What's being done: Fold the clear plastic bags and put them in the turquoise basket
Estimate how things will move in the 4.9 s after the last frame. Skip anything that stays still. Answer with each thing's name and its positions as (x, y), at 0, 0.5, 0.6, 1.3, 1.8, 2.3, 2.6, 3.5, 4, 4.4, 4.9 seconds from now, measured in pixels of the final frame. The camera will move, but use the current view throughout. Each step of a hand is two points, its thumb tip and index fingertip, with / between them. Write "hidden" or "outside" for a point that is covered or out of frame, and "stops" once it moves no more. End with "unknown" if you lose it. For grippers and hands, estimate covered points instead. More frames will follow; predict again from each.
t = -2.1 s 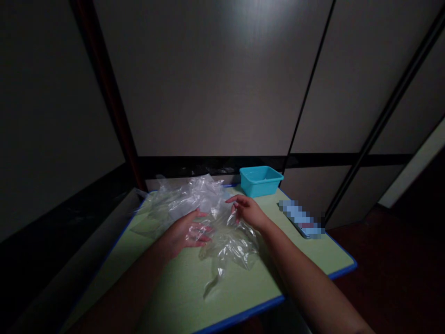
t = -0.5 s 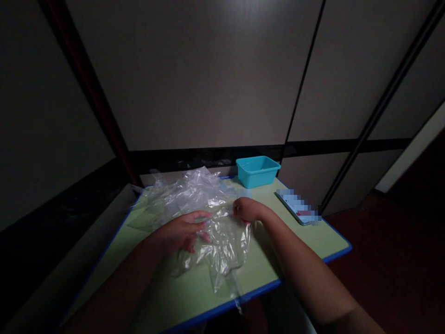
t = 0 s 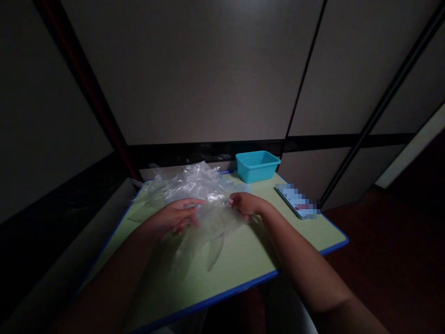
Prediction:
clear plastic glove: (207, 230) (214, 243) (215, 246) (217, 250) (226, 247) (226, 245) (219, 245) (219, 246) (227, 245) stops
left hand: (201, 208)/(204, 202) (205, 205)/(205, 199) (218, 219)/(219, 204) (226, 235)/(222, 213) (227, 248)/(229, 216) (214, 219)/(215, 208) (209, 221)/(205, 205) (211, 209)/(212, 210) (220, 221)/(223, 224) (218, 216)/(220, 221) (219, 224)/(223, 224)
right hand: (231, 203)/(232, 208) (237, 194)/(241, 193) (238, 185)/(240, 184) (230, 236)/(229, 210) (243, 231)/(243, 206) (248, 217)/(244, 208) (227, 211)/(231, 203) (233, 215)/(231, 213) (246, 211)/(242, 207) (244, 211)/(242, 207) (248, 207)/(244, 206)

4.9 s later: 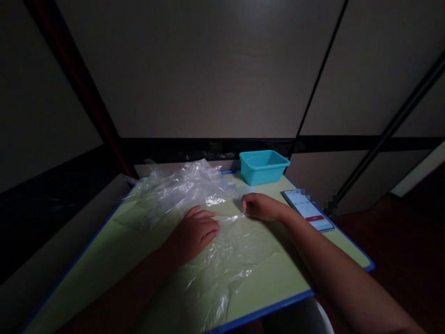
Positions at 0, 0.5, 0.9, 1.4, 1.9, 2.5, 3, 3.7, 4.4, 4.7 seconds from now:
left hand: (216, 233)/(221, 234) (220, 247)/(230, 219) (220, 250)/(231, 226) (221, 251)/(231, 227) (222, 252)/(232, 228) (222, 251)/(232, 228) (216, 236)/(227, 225) (218, 248)/(225, 219) (215, 233)/(223, 225) (217, 236)/(224, 230)
right hand: (251, 214)/(246, 213) (250, 214)/(245, 212) (254, 211)/(250, 209) (259, 207)/(254, 208) (243, 210)/(245, 213) (235, 193)/(233, 203) (243, 185)/(241, 196) outside (240, 267)/(221, 261) (242, 294)/(231, 280)

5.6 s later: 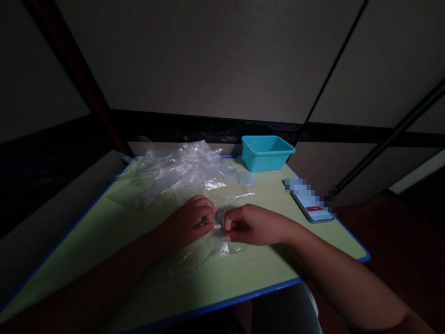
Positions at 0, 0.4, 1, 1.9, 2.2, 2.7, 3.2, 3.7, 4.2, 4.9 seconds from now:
clear plastic glove: (216, 234) (221, 228) (232, 230) (219, 232) (210, 236) (211, 237) (228, 230) (219, 230) (217, 232) (215, 222)
left hand: (216, 225)/(210, 227) (215, 227)/(221, 201) (220, 244)/(233, 211) (176, 178)/(177, 168) (183, 184)/(182, 192) (191, 191)/(191, 198) (226, 322)/(253, 264) (204, 207)/(205, 193) (198, 213)/(185, 209) (193, 196)/(187, 200)
right hand: (226, 240)/(231, 237) (234, 236)/(243, 240) (241, 221)/(243, 231) (236, 196)/(232, 188) (221, 251)/(204, 212) (220, 236)/(208, 200) (237, 194)/(234, 174) (238, 197)/(234, 186) (240, 199)/(242, 196) (240, 196)/(240, 198)

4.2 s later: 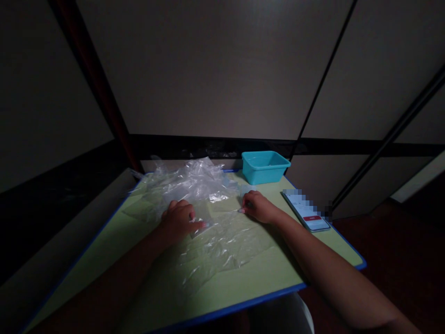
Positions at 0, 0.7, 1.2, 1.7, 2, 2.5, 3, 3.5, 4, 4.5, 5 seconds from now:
clear plastic glove: (221, 243) (219, 233) (224, 230) (226, 234) (224, 235) (223, 234) (222, 233) (218, 230) (215, 230) (217, 230) (224, 226)
left hand: (204, 225)/(192, 222) (200, 208)/(194, 212) (216, 234)/(220, 221) (232, 260)/(234, 234) (236, 265)/(228, 251) (233, 260)/(226, 245) (231, 255)/(224, 237) (214, 233)/(210, 216) (215, 237)/(213, 205) (213, 230)/(221, 223) (209, 229)/(223, 219)
right hand: (242, 211)/(244, 207) (242, 208)/(243, 210) (245, 204)/(243, 206) (236, 206)/(238, 208) (227, 208)/(234, 207) (226, 210)/(229, 211) (227, 216)/(230, 216) (225, 222)/(230, 223) (224, 231)/(229, 231) (227, 235)/(225, 233) (248, 206)/(254, 213)

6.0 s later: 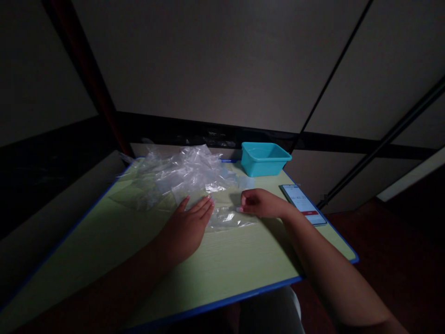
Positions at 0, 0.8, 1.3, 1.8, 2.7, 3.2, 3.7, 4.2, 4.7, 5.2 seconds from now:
clear plastic glove: (218, 218) (220, 219) (220, 220) (218, 220) (216, 220) (219, 222) (215, 223) (222, 223) (205, 226) (216, 228)
left hand: (199, 220)/(216, 208) (211, 229)/(226, 218) (213, 231)/(227, 217) (209, 220)/(217, 204) (210, 228)/(207, 207) (214, 227)/(216, 211) (216, 229)/(215, 210) (218, 230)/(215, 210) (193, 197)/(195, 187) (206, 219)/(201, 217)
right hand: (240, 211)/(247, 209) (233, 229)/(239, 223) (230, 226)/(236, 222) (226, 225)/(220, 197) (226, 228)/(225, 199) (220, 223)/(220, 195) (218, 233)/(214, 207) (237, 219)/(236, 197) (212, 224)/(207, 201) (215, 230)/(210, 203)

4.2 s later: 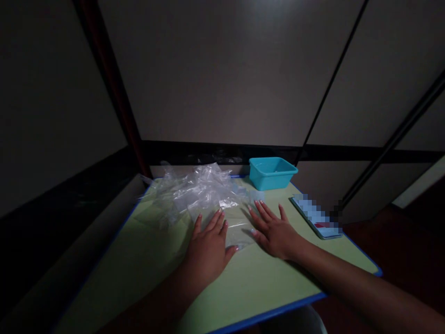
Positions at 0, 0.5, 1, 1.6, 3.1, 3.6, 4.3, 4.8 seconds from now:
clear plastic glove: (236, 236) (222, 239) (232, 240) (233, 240) (240, 239) (239, 238) (237, 238) (234, 236)
left hand: (234, 242)/(229, 223) (211, 211)/(211, 201) (221, 232)/(216, 230) (212, 235)/(223, 231) (265, 292)/(259, 232) (261, 272)/(250, 226) (247, 258)/(235, 225) (230, 247)/(220, 219)
right hand: (251, 231)/(248, 209) (228, 237)/(221, 214) (232, 243)/(224, 216) (231, 243)/(224, 218) (234, 247)/(228, 215) (239, 232)/(234, 207) (238, 227)/(233, 208) (238, 228)/(233, 208)

